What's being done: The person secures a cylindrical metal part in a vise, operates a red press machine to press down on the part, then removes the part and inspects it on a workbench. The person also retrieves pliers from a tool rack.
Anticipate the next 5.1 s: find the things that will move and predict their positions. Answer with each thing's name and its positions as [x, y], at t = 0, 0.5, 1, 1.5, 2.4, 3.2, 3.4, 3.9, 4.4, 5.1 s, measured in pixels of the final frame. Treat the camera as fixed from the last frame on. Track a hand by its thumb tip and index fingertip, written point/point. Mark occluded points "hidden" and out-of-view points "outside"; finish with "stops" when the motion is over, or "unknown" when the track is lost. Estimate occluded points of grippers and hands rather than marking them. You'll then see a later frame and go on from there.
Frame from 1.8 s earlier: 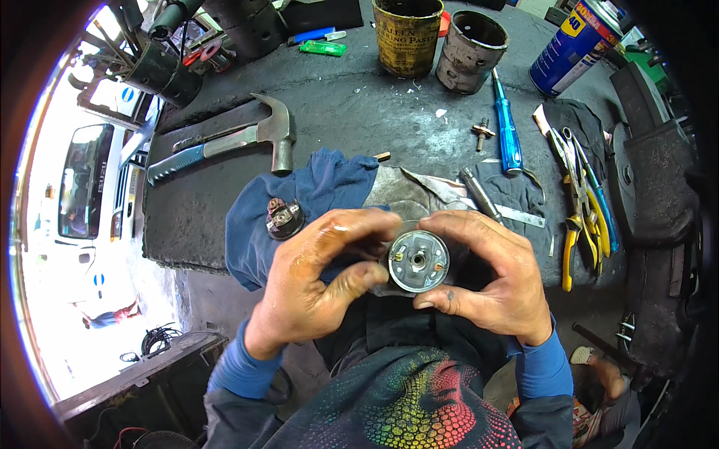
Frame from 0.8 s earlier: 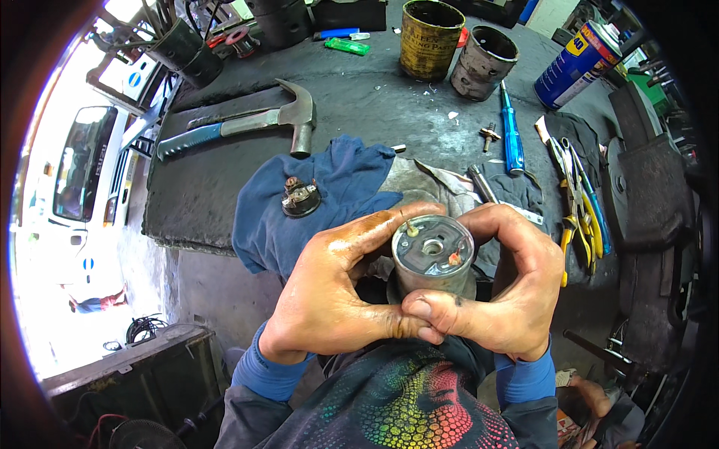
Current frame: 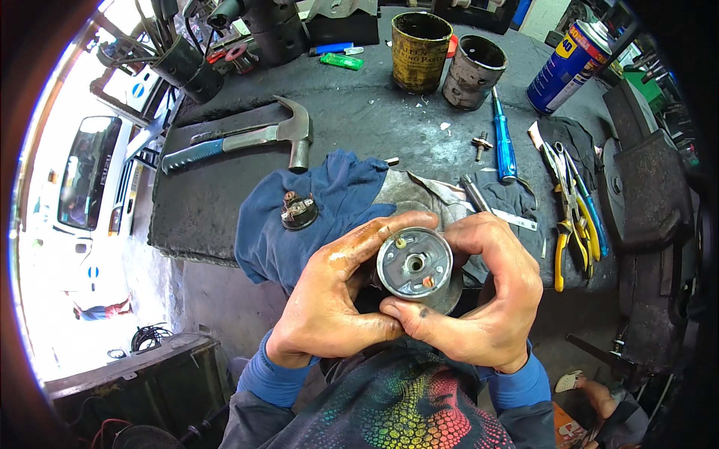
cylindrical metal solenoid body: [416, 266] [433, 298] [423, 294] [424, 295] [426, 298] [425, 297] [426, 292] [417, 226] [414, 218] [438, 230]
left hand: [413, 324]/[425, 220] [410, 308]/[440, 247] [414, 321]/[426, 246] [422, 318]/[425, 241] [425, 323]/[428, 243] [427, 321]/[424, 245] [429, 322]/[421, 242] [440, 242]/[411, 190] [440, 249]/[417, 192] [438, 255]/[438, 195]
right hand: [400, 306]/[442, 248] [417, 340]/[434, 250] [421, 348]/[428, 249] [434, 346]/[423, 252] [446, 348]/[423, 257] [438, 344]/[424, 262] [442, 335]/[424, 259] [487, 246]/[490, 201] [493, 210]/[483, 174] [531, 375]/[545, 337]

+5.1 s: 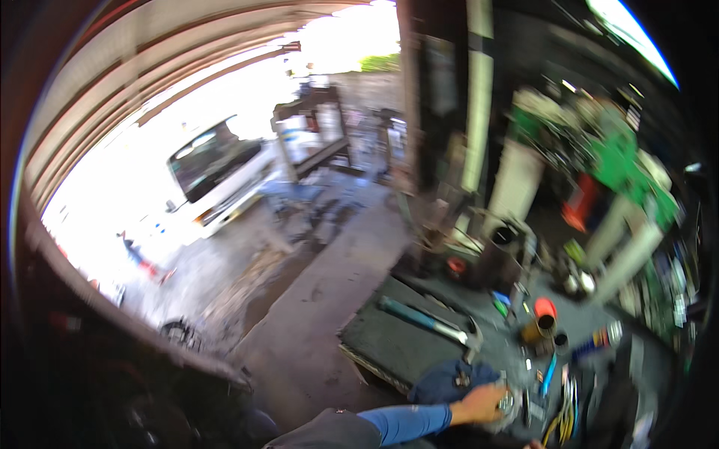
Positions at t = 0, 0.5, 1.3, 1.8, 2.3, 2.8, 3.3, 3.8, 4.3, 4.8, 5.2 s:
left hand: [500, 412]/[509, 389] [496, 408]/[500, 389] [487, 399]/[489, 376] outside outside unknown
right hand: [527, 448]/[533, 441] outside outside outside outside unknown

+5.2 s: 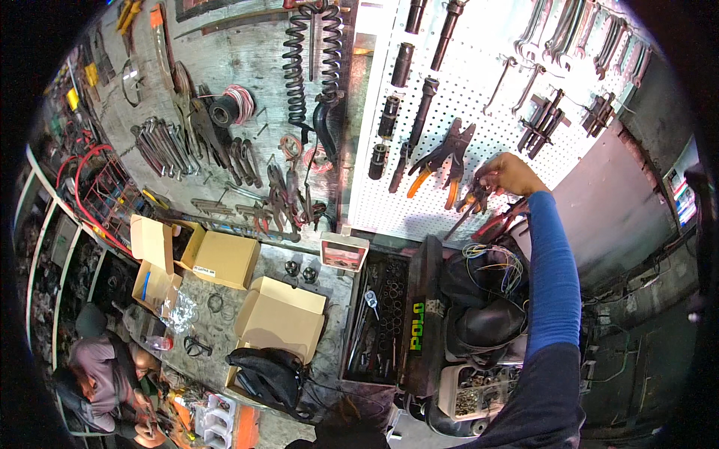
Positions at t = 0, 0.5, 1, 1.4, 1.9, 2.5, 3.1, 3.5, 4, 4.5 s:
dark-handled cutting pliers: [481, 185] [503, 160] [235, 391] outside hidden hidden hidden hidden hidden hidden
left hand: outside/[254, 447] outside outside outside outside unknown
right hand: [483, 181]/[478, 176] [518, 153]/[517, 146] [225, 407]/[205, 395] outside unknown

